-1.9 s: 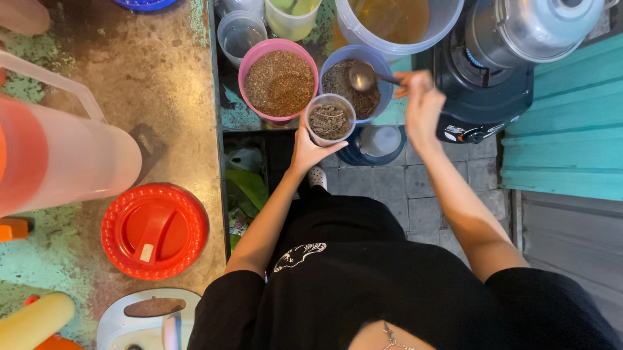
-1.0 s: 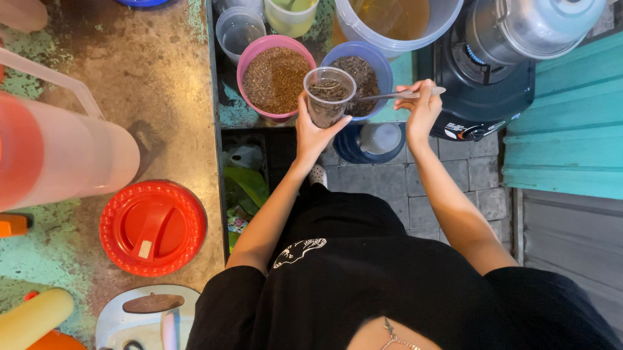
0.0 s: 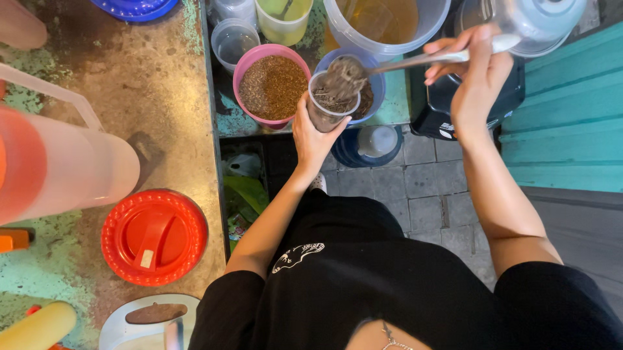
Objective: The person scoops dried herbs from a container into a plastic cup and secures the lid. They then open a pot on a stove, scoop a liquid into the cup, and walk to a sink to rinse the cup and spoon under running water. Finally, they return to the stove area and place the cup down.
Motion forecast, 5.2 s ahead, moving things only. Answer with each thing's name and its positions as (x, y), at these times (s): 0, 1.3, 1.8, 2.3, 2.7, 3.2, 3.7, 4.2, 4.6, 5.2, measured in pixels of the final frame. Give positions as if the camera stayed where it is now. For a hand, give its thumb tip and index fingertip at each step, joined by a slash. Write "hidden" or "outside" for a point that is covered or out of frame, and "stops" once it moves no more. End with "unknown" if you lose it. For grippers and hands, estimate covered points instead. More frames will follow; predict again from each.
clear plastic cup of dried herbs: (332, 99) (338, 27) (331, 19) outside (123, 37) (94, 47) (105, 58) stops
long metal spoon: (414, 61) hidden hidden hidden (374, 98) (386, 103) (388, 95) (384, 98) (312, 68) (312, 69)
round red lid: (154, 237) (154, 237) (154, 237) (154, 237) (154, 237) (154, 237) (154, 237) (154, 237) (154, 237) (173, 226)
left hand: (349, 118)/(309, 88) (365, 52)/(312, 5) (360, 45)/outside (311, 39)/outside (185, 52)/(90, 46) (159, 58)/(76, 80) (232, 103)/(169, 121) (222, 115)/(203, 104) (261, 132)/(262, 123) (214, 196)/(195, 181)

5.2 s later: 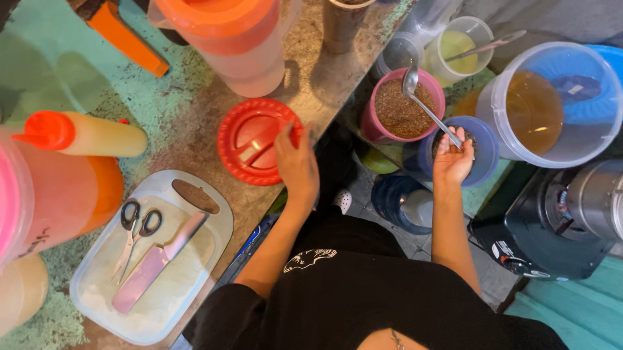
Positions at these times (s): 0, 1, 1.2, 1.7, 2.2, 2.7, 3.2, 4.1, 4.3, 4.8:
long metal spoon: (431, 114) (473, 144) (475, 152) (469, 170) (472, 174) stops
round red lid: (260, 141) (411, 101) (412, 100) (414, 101) (409, 103) stops
pink plastic container: (404, 107) hidden hidden hidden (387, 134) (386, 128) (382, 127) (381, 126) (383, 128) (383, 123)
left hand: (308, 144)/(307, 123) (408, 146)/(426, 130) (403, 145)/(421, 133) (405, 117)/(409, 95) (373, 129)/(372, 90) (394, 142)/(374, 81) (394, 140)/(375, 81) (398, 140)/(375, 81) (398, 139)/(373, 82) (393, 141)/(371, 83)
right hand: (473, 140)/(461, 128) (498, 185)/(492, 170) (499, 194)/(492, 179) (503, 201)/(492, 191) (460, 131)/(466, 124) (404, 112)/(413, 94) (404, 107)/(409, 89) (402, 108)/(408, 87) (404, 109)/(410, 88) (408, 109)/(410, 90)

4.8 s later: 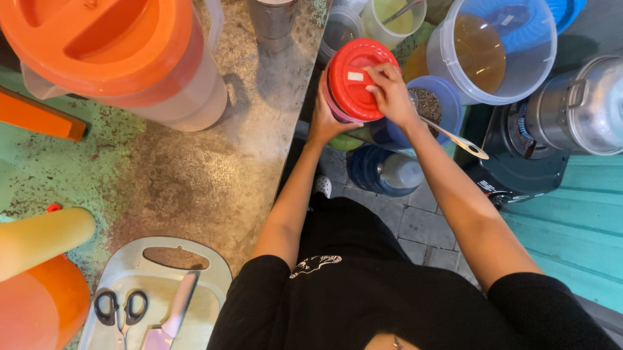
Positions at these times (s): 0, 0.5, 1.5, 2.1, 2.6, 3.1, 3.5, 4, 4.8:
right hand: (368, 89)/(365, 69) (364, 90)/(361, 71) (364, 86)/(361, 65) (364, 90)/(363, 70) (360, 90)/(363, 69) (358, 88)/(362, 69) (357, 88)/(361, 70) (352, 76)/(374, 66) (366, 78)/(379, 65)

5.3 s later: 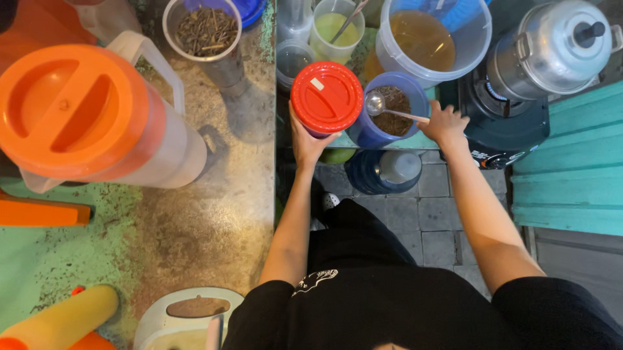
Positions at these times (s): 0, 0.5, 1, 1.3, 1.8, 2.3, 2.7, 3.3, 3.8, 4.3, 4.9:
long metal spoon: (409, 116) (423, 114) (391, 113) (346, 106) (352, 112) (340, 82) (343, 95) (336, 98) stops
round dark blue lid: (248, 10) (248, 10) (248, 10) (248, 10) (248, 10) (248, 10) (248, 10) (248, 10) outside outside (411, 117)
left hand: (340, 134)/(289, 102) (341, 132)/(290, 101) (341, 133)/(289, 102) (340, 134)/(289, 104) (340, 134)/(289, 106) (341, 132)/(289, 105) (332, 135)/(291, 108) (312, 124)/(287, 114) (328, 114)/(304, 92) (344, 123)/(344, 100) (378, 122)/(364, 122)
right hand: (415, 122)/(430, 101) (438, 142)/(436, 122) (406, 143)/(402, 121) (370, 128)/(360, 109) (372, 128)/(368, 107) (346, 117)/(350, 96) (330, 128)/(349, 105) (316, 144)/(333, 113) (251, 15)/(244, 1) outside (448, 116)/(433, 115)

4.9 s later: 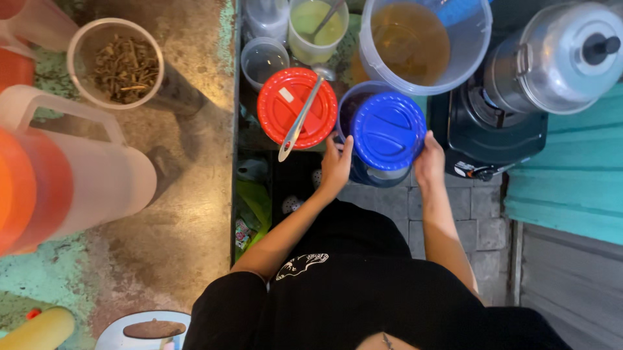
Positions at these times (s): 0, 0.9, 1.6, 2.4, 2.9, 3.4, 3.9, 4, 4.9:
long metal spoon: (304, 113) (304, 113) (304, 113) (304, 113) (304, 113) (304, 113) (304, 113) (304, 113) (312, 89)
round red lid: (297, 108) (297, 108) (297, 108) (297, 108) (297, 108) (297, 108) (297, 108) (297, 108) (255, 126)
blue plastic herb container: (362, 115) (362, 115) (367, 157) (364, 155) (363, 154) (363, 158) (352, 148) stops
left hand: (350, 139)/(338, 133) (359, 144)/(347, 142) (381, 169)/(343, 118) (380, 167)/(343, 118) (379, 166)/(343, 119) (375, 165)/(340, 120) (285, 168)/(273, 156) (269, 157)/(263, 147) (242, 158)/(241, 154)
right hand: (430, 131)/(415, 127) (383, 133)/(398, 111) (374, 135)/(376, 118) (376, 134)/(375, 115) (372, 127)/(385, 115) (371, 123)/(388, 118) (366, 134)/(364, 122) (353, 132)/(351, 122) (310, 107)/(316, 107)

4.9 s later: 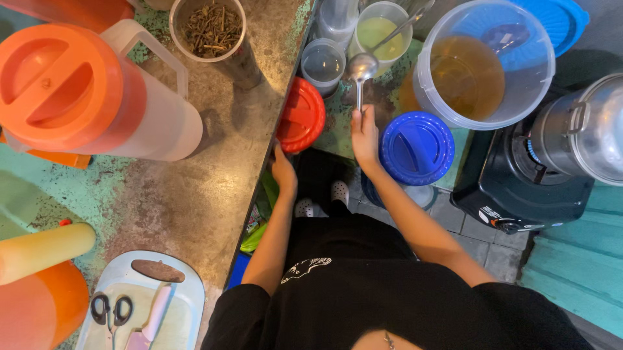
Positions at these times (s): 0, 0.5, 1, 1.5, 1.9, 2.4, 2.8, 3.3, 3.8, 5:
clear plastic cup of dried herbs: (216, 37) (216, 37) (216, 37) (216, 37) (216, 37) (216, 37) (216, 37) (216, 37) (216, 37) (232, 36)
long metal spoon: (359, 95) (351, 69) (388, 80) (385, 79) (424, 120) (420, 147) (351, 117) (343, 90) (307, 74) (308, 61)
round red lid: (298, 115) (300, 100) (304, 81) (309, 61) (312, 46) stops
pink plastic container: hidden (287, 132) (294, 115) (298, 94) (305, 85) stops
round dark blue lid: (417, 148) (417, 148) (417, 148) (417, 148) (417, 148) (380, 149) (303, 125) (298, 114) (299, 117) (290, 133)
blue plastic herb container: (382, 155) (382, 155) (382, 155) (382, 155) (382, 155) (370, 177) (299, 150) (291, 139) (291, 142) (283, 148)
small clear cup of water: (322, 64) (324, 63) (355, 84) (362, 83) stops
left hand: (276, 143)/(276, 140) (293, 124)/(300, 128) (309, 106)/(303, 109) (321, 76)/(292, 89) (356, 97)/(315, 100) (356, 148)/(347, 139) (296, 153)/(287, 158) (300, 148)/(288, 136) (296, 146)/(284, 133) (256, 130)/(266, 132)
right hand: (352, 111)/(357, 113) (336, 74)/(347, 75) (370, 91)/(375, 92) (371, 91)/(380, 90) (416, 137)/(426, 136) (400, 161)/(419, 148) (326, 135)/(339, 118) (345, 89)/(339, 103) (305, 67)/(304, 78) (233, 83)/(252, 28)

